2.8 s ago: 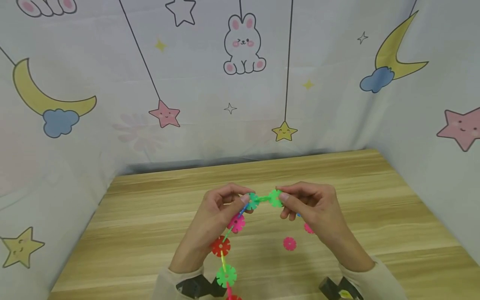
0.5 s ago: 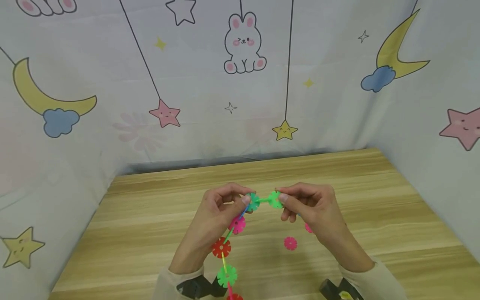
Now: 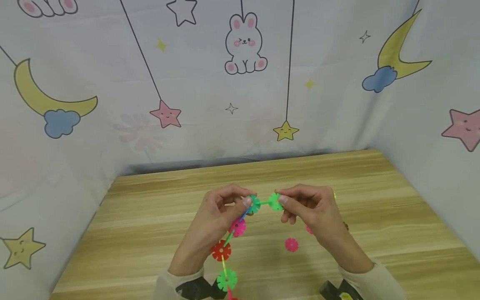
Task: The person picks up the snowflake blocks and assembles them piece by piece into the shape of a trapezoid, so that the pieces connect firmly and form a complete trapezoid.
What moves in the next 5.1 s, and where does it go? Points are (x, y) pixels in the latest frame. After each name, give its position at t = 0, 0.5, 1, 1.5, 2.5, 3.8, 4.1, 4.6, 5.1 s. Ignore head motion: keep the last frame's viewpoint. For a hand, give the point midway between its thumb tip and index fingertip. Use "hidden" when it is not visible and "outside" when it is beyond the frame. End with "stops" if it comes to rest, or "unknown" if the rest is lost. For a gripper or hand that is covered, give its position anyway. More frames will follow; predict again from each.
multicolored snowflake block chain: (239, 227) (240, 228) (240, 229) (237, 228) (235, 234) (246, 255) (243, 251) (241, 249) (238, 249)
green snowflake block: (277, 202) (277, 202) (276, 203) (275, 204) (271, 209) (277, 223) (269, 211) (263, 204) (263, 204)
left hand: (249, 198) (250, 198) (250, 199) (248, 200) (249, 203) (268, 219) (260, 210) (257, 203) (254, 204)
right hand: (274, 199) (274, 199) (273, 199) (271, 199) (270, 204) (277, 212) (300, 193) (316, 183) (310, 192)

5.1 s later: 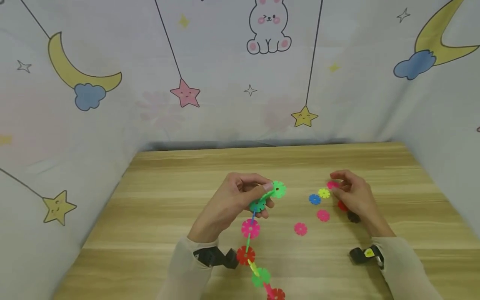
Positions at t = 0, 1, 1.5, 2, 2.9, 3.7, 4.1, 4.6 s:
green snowflake block: (277, 189) (276, 190) (276, 190) (274, 190) (279, 194) (281, 196) stops
pink snowflake block: (333, 185) (326, 182) (319, 179) (305, 181) (295, 186) (295, 189) stops
right hand: (325, 182) (316, 181) (311, 178) (299, 175) (289, 184) (289, 188) stops

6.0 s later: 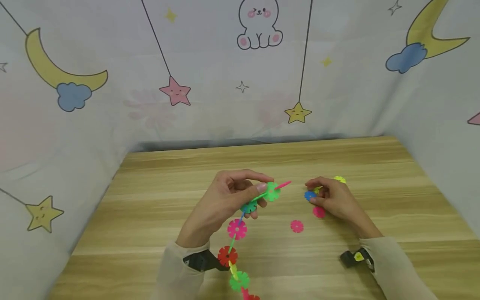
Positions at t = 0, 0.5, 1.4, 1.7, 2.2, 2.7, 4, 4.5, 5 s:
pink snowflake block: (283, 185) (283, 185) (281, 185) (282, 186) (283, 194) (284, 196) (281, 197) (280, 193) (278, 188)
blue snowflake block: (311, 196) (309, 192) (302, 184) (299, 182) (295, 190) (294, 192) (289, 194) (287, 190) (286, 184)
right hand: (302, 192) (299, 190) (296, 181) (293, 179) (288, 183) (287, 186) (284, 187) (285, 184) (296, 174)

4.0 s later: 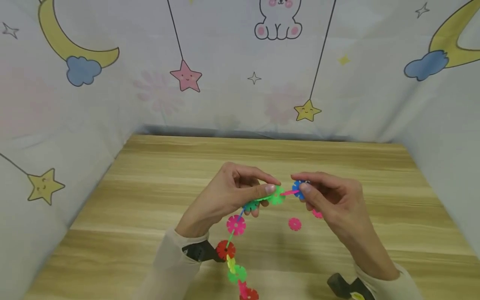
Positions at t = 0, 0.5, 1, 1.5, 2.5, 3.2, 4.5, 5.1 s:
multicolored snowflake block chain: (236, 225) (236, 223) (237, 221) (243, 225) (255, 249) (250, 256) (263, 257) (278, 262)
green snowflake block: (276, 196) (275, 192) (274, 188) (273, 188) (270, 211) (266, 209) (267, 203) (277, 206)
pink snowflake block: (289, 193) (288, 189) (286, 183) (286, 181) (280, 201) (275, 197) (272, 190) (281, 192)
blue snowflake block: (301, 189) (300, 186) (299, 179) (297, 176) (289, 192) (283, 189) (277, 180) (282, 178)
yellow snowflake block: hidden hidden hidden hidden hidden (321, 189) (297, 190) (293, 191)
left hand: (271, 186) (269, 182) (268, 179) (270, 178) (281, 186) (277, 183) (273, 175) (279, 177)
right hand: (293, 183) (293, 180) (306, 171) (305, 171) (302, 173) (313, 186) (290, 187) (284, 194)

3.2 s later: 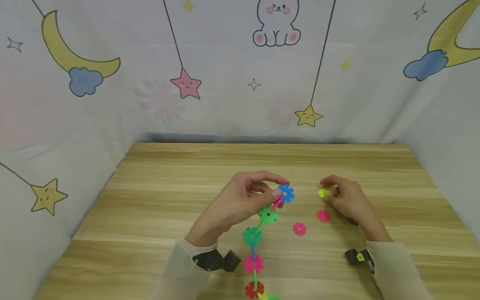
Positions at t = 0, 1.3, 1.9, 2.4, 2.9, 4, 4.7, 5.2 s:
multicolored snowflake block chain: (253, 263) (266, 264) (282, 269) (295, 273) (278, 259) (271, 264) (272, 264) (277, 260)
green snowflake block: (269, 215) (269, 209) (279, 211) (282, 214) (270, 205) (269, 209) (269, 208) (268, 205)
pink snowflake block: (277, 203) (274, 196) (283, 197) (285, 198) (273, 190) (274, 194) (275, 193) (272, 190)
blue snowflake block: (285, 194) (279, 185) (284, 183) (285, 184) (276, 178) (278, 182) (278, 182) (275, 179)
yellow snowflake block: (324, 193) (299, 195) (295, 196) (296, 198) (284, 190) (284, 195) (285, 195) (282, 190)
yellow snowflake block: hidden (351, 183) (351, 183) (351, 183) hidden (347, 186) (333, 175) (318, 180)
left hand: (279, 188) (274, 180) (281, 182) (282, 189) (273, 176) (274, 179) (274, 179) (271, 175)
right hand: (316, 190) (292, 191) (286, 199) (286, 201) (324, 172) (339, 182) (325, 173) (312, 180)

